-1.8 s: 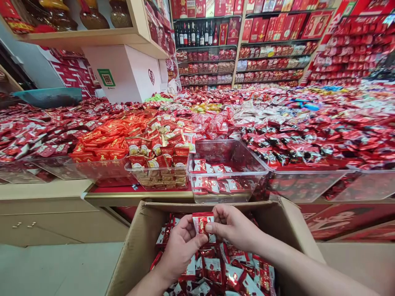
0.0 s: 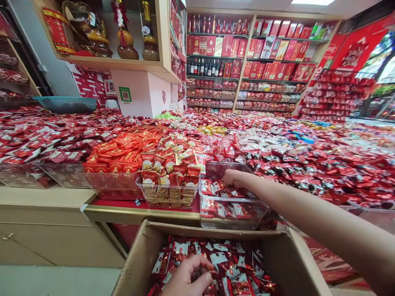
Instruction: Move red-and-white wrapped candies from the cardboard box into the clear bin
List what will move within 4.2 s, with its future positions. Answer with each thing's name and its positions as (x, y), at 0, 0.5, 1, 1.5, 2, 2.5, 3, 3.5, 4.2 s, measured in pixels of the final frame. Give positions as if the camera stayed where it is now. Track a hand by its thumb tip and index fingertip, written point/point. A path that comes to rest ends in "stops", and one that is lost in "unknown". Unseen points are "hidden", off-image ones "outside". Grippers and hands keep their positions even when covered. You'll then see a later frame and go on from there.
left hand: (212, 276)/(212, 271) (210, 288)/(214, 286) outside/(211, 283) outside (211, 270)/(210, 242) (211, 260)/(216, 256) (197, 242)/(206, 263) (204, 255)/(206, 263) (209, 266)/(210, 272)

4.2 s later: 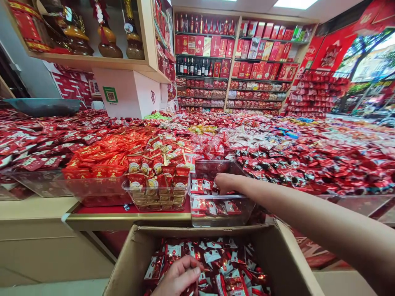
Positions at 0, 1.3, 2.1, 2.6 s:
red-and-white wrapped candy: hidden hidden (195, 263) (199, 232)
left hand: (201, 268)/(202, 274) (197, 264)/(200, 269) (199, 257)/(197, 239) (197, 231)/(192, 218)
right hand: (223, 197)/(221, 192) (215, 196)/(211, 183) (210, 180)/(205, 176) (209, 241)/(210, 222)

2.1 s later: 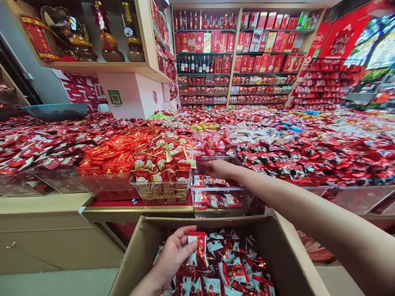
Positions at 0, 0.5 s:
red-and-white wrapped candy: (197, 248) (199, 220)
left hand: (200, 243)/(199, 228) (197, 219)/(193, 208)
right hand: (211, 174)/(207, 171) (207, 227)/(209, 211)

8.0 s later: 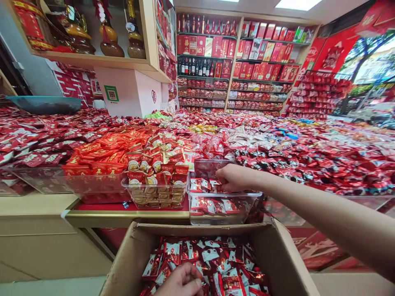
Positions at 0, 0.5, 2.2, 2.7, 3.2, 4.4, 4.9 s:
red-and-white wrapped candy: hidden hidden hidden hidden hidden (196, 228) (222, 179)
left hand: (204, 282)/(199, 280) outside unknown
right hand: (224, 186)/(226, 185) (214, 197)/(212, 198) (211, 218)/(212, 219) (210, 209)/(210, 200) (217, 179)/(219, 180) (205, 230)/(204, 215) (223, 172)/(223, 173)

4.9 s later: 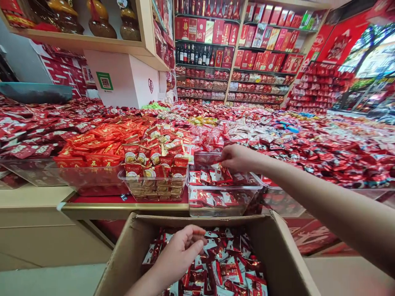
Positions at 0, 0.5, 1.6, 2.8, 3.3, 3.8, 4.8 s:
left hand: (204, 241)/(207, 234) (206, 261)/(208, 256) (203, 279)/(208, 270) (201, 293)/(206, 278) (201, 291)/(204, 277) (201, 292)/(205, 278) (199, 294)/(204, 279)

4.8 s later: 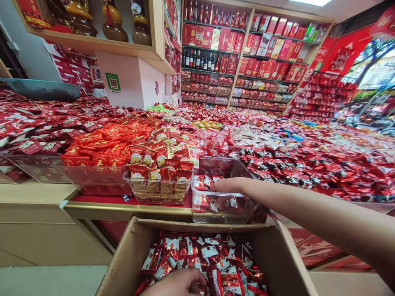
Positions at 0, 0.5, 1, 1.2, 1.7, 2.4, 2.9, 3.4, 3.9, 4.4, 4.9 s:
red-and-white wrapped candy: hidden hidden hidden (216, 250) (216, 263) (208, 251) (212, 177) (212, 181) hidden hidden hidden
red-and-white wrapped candy: hidden hidden hidden hidden hidden hidden hidden hidden hidden (185, 258) (195, 254)
right hand: (218, 211)/(215, 202) (222, 188)/(216, 180) (222, 289)/(216, 273) (216, 261)/(217, 257) (214, 253)/(224, 260) (213, 256)/(211, 252) (220, 172)/(214, 171) (218, 192)/(214, 189) (218, 194)/(214, 192) (210, 179)/(208, 181) (199, 267)/(206, 257)

